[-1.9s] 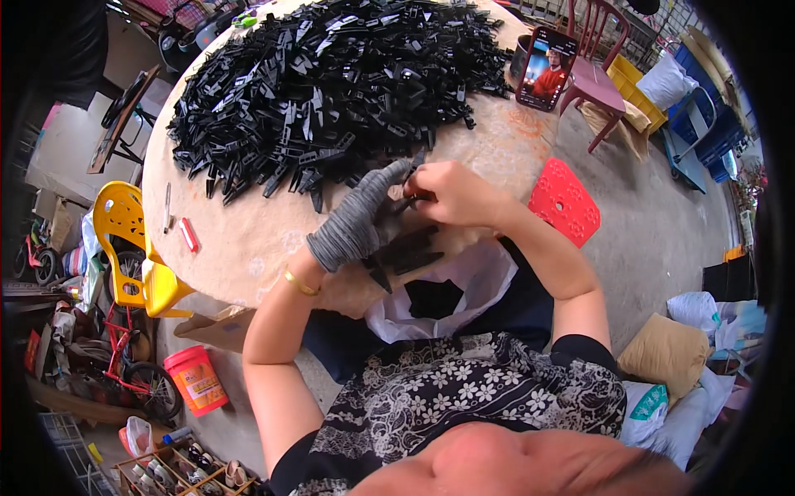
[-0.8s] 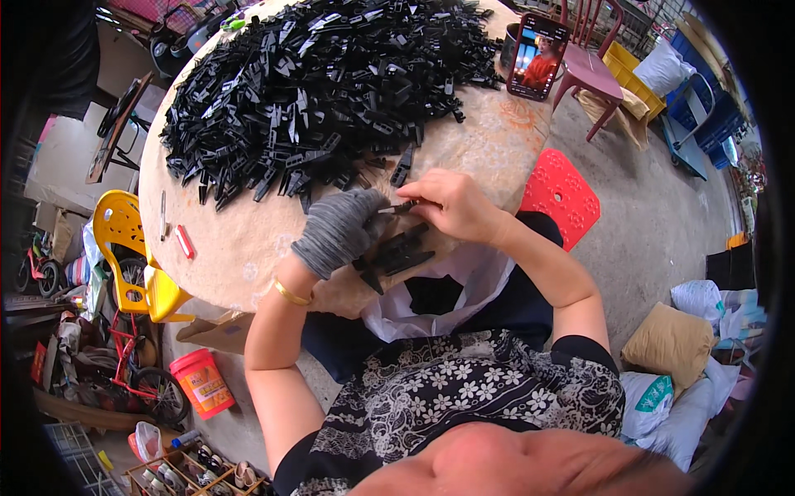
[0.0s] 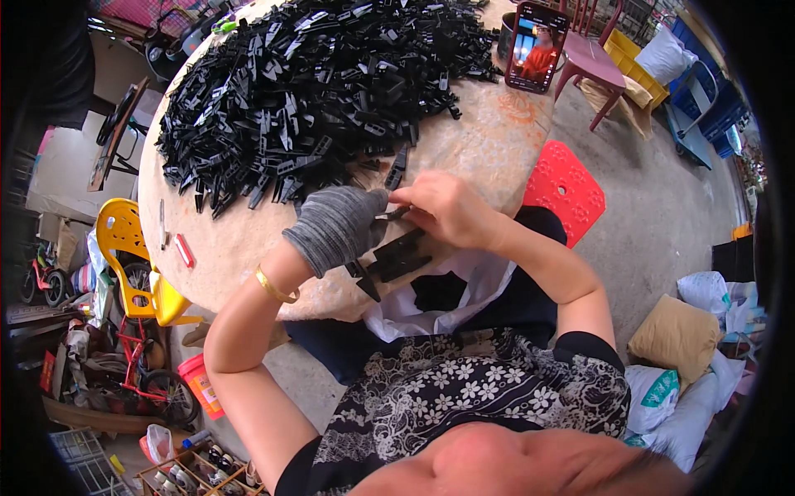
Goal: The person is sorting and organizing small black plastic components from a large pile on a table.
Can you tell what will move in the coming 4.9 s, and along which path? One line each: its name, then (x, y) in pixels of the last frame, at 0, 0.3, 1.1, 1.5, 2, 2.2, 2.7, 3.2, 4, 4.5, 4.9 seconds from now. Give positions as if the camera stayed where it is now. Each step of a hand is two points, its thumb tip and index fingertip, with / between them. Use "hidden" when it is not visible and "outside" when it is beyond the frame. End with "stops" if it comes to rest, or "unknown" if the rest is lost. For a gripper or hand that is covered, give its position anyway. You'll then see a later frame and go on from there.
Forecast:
black plastic clip: (397, 213) (395, 210) (394, 210) (397, 209) (389, 243) stops
black plastic clip: (397, 169) (397, 169) (397, 169) (397, 169) (366, 202) (365, 208) (363, 207) (380, 203) (388, 199) stops
left hand: (375, 225)/(374, 209) (382, 221)/(375, 208) (404, 224)/(379, 203) (394, 217)/(384, 170) (381, 208)/(374, 188) (373, 215)/(367, 200) (368, 211)/(363, 193) (371, 213)/(365, 201) (383, 212)/(368, 206) (386, 207)/(374, 198) (384, 211)/(380, 175)
right hand: (411, 215)/(397, 198) (407, 216)/(398, 197) (408, 213)/(401, 202) (389, 217)/(386, 200) (404, 199)/(396, 189) (389, 196)/(384, 187) (389, 180)/(387, 176) (405, 201)/(397, 194) (393, 206)/(389, 195) (401, 207)/(395, 199) (402, 196)/(399, 190)

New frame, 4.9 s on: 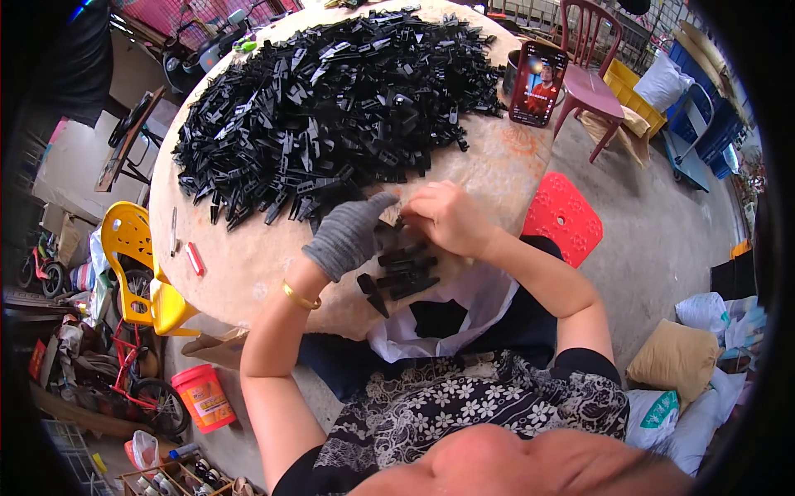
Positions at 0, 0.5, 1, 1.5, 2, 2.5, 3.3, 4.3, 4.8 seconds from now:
black plastic clip: (400, 223) (401, 258) stops
black plastic clip: hidden hidden hidden (384, 211) (403, 223) (404, 226) (409, 225) (407, 254) (407, 248)
left hand: (394, 235)/(392, 202) (387, 234)/(387, 194) (369, 212)/(375, 189) (386, 226)/(387, 197) (381, 230)/(382, 217) (383, 238)/(384, 223) (404, 232)/(396, 214) (348, 207)/(354, 193) (352, 223)/(360, 208)
right hand: (412, 221)/(409, 216) (409, 249)/(409, 243) (416, 193)/(406, 182) (418, 225)/(401, 205) (422, 226)/(403, 201) (420, 228)/(404, 208) (424, 227)/(424, 218) (410, 233)/(403, 228) (405, 198)/(401, 191)

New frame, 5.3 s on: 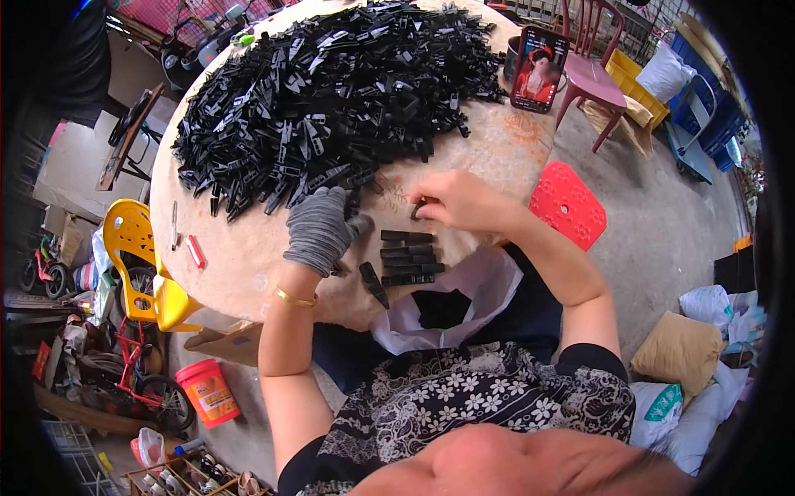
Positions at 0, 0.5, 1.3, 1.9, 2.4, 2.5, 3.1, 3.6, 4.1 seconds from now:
black plastic clip: (353, 202) (395, 209) (404, 213) (409, 215) (415, 215) (414, 214) (401, 221) (406, 231) (411, 242)
left hand: (360, 216)/(342, 205) (382, 220)/(380, 206) (384, 224)/(383, 212) (404, 218)/(394, 211) (401, 224)/(393, 211) (401, 223)/(392, 210) (385, 233)/(391, 175) (347, 204)/(354, 189) (360, 212)/(361, 186)
right hand: (423, 213)/(416, 203) (426, 214)/(417, 204) (423, 216)/(417, 206) (414, 221)/(413, 211) (428, 219)/(432, 214) (428, 218)/(432, 213) (402, 232)/(404, 214) (335, 282)/(344, 263) (414, 198)/(409, 193)

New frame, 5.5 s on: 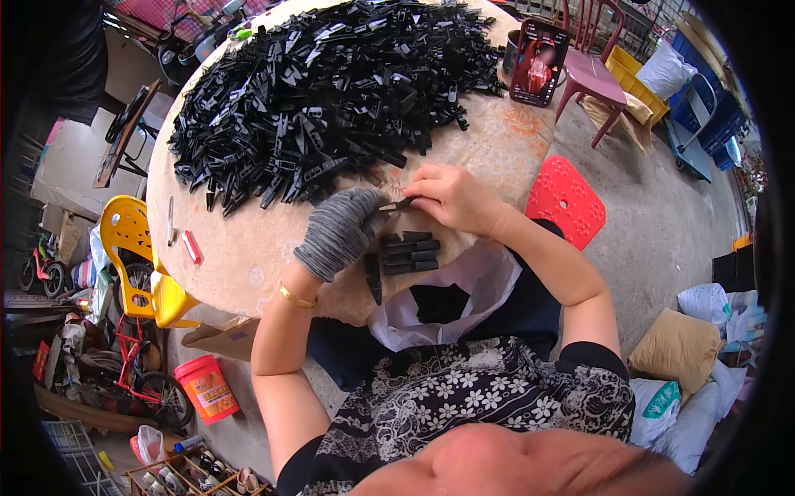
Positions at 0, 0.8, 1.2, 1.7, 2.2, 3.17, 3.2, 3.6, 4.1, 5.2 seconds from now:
black plastic clip: (396, 206) (403, 205) (410, 205) (399, 205) (401, 210) (404, 220) stops
left hand: (382, 216)/(381, 203) (394, 214)/(386, 201) (401, 214)/(391, 200) (405, 232)/(401, 170) (406, 181)/(396, 159) (387, 197)/(384, 170) (388, 199)/(387, 173) (391, 199)/(383, 187) (386, 204)/(383, 194) (404, 206)/(382, 198)
right hand: (418, 205)/(412, 197) (417, 206)/(416, 196) (420, 207)/(424, 201) (405, 217)/(399, 202) (452, 130)/(456, 127) (430, 187)/(419, 171) (429, 188)/(417, 171) (420, 193)/(409, 182) (420, 195)/(412, 187) (425, 196)/(426, 188)

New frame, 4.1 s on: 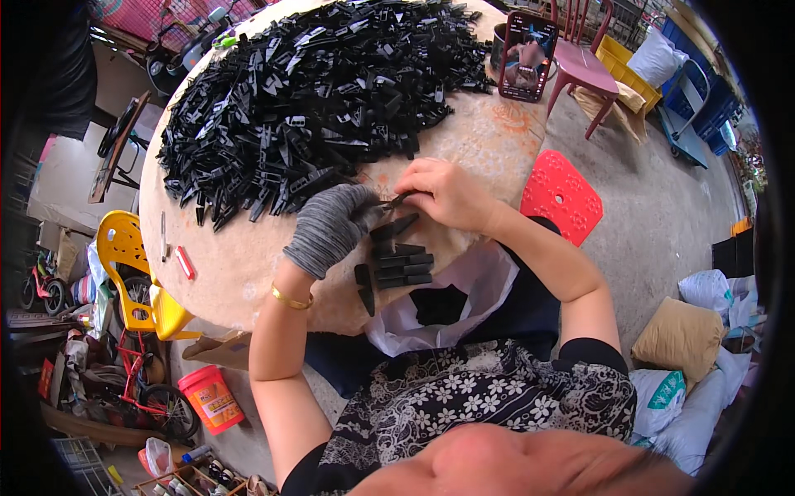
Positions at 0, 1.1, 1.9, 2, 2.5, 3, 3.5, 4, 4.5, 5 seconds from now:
black plastic clip: (393, 202) (398, 201) (398, 198) (390, 196) (402, 248) stops
black plastic clip: hidden hidden hidden hidden hidden (328, 173) (378, 202) (379, 198) (385, 208) (392, 204)
left hand: (375, 212)/(372, 201) (394, 212)/(371, 205) (405, 211)/(382, 204) (385, 212)/(382, 182) (320, 184)/(309, 164) (330, 191)/(320, 177) (370, 217)/(369, 199) (368, 212)/(366, 191) (370, 224)/(367, 209) (386, 210)/(372, 199)
right hand: (409, 201)/(401, 192) (415, 201)/(415, 192) (409, 201)/(406, 192) (394, 200)/(390, 191) (403, 240)/(404, 232) (362, 176)/(361, 168) (403, 206)/(394, 194) (404, 207)/(390, 186) (404, 205)/(393, 191) (407, 206)/(402, 190)

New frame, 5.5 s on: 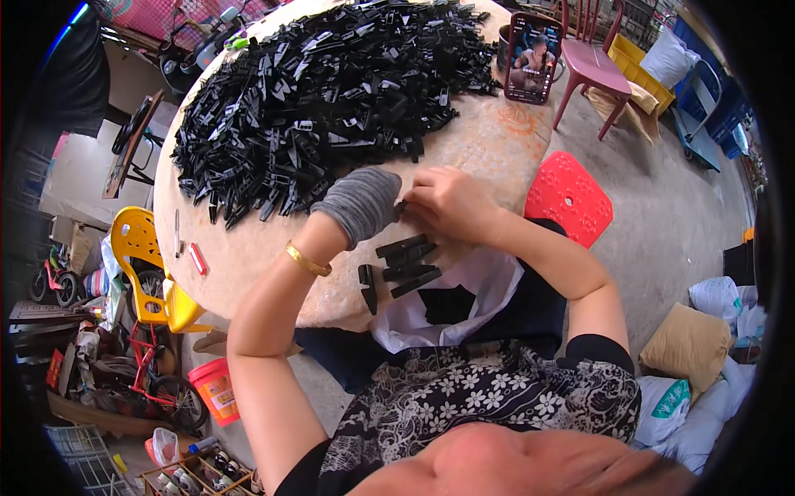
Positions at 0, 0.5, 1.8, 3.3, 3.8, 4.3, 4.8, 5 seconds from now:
black plastic clip: (400, 207) (394, 208) (400, 232) (400, 232) (400, 232) (400, 232) (400, 232) hidden
black plastic clip: hidden hidden (345, 175) (394, 209) (398, 204) (408, 204) (405, 207) (393, 206)
left hand: (398, 213)/(384, 196) (406, 239)/(391, 176) (341, 190)/(338, 167) (388, 221)/(385, 208) (395, 215)/(385, 205) (400, 207)/(390, 202) (407, 217)/(406, 181) (396, 230)/(395, 174)
right hand: (416, 212)/(414, 203) (404, 214)/(393, 204) (380, 182)/(374, 180) (415, 208)/(407, 200) (413, 211)/(402, 196) (419, 211)/(419, 203) (420, 210)/(416, 201) (404, 218)/(394, 206)

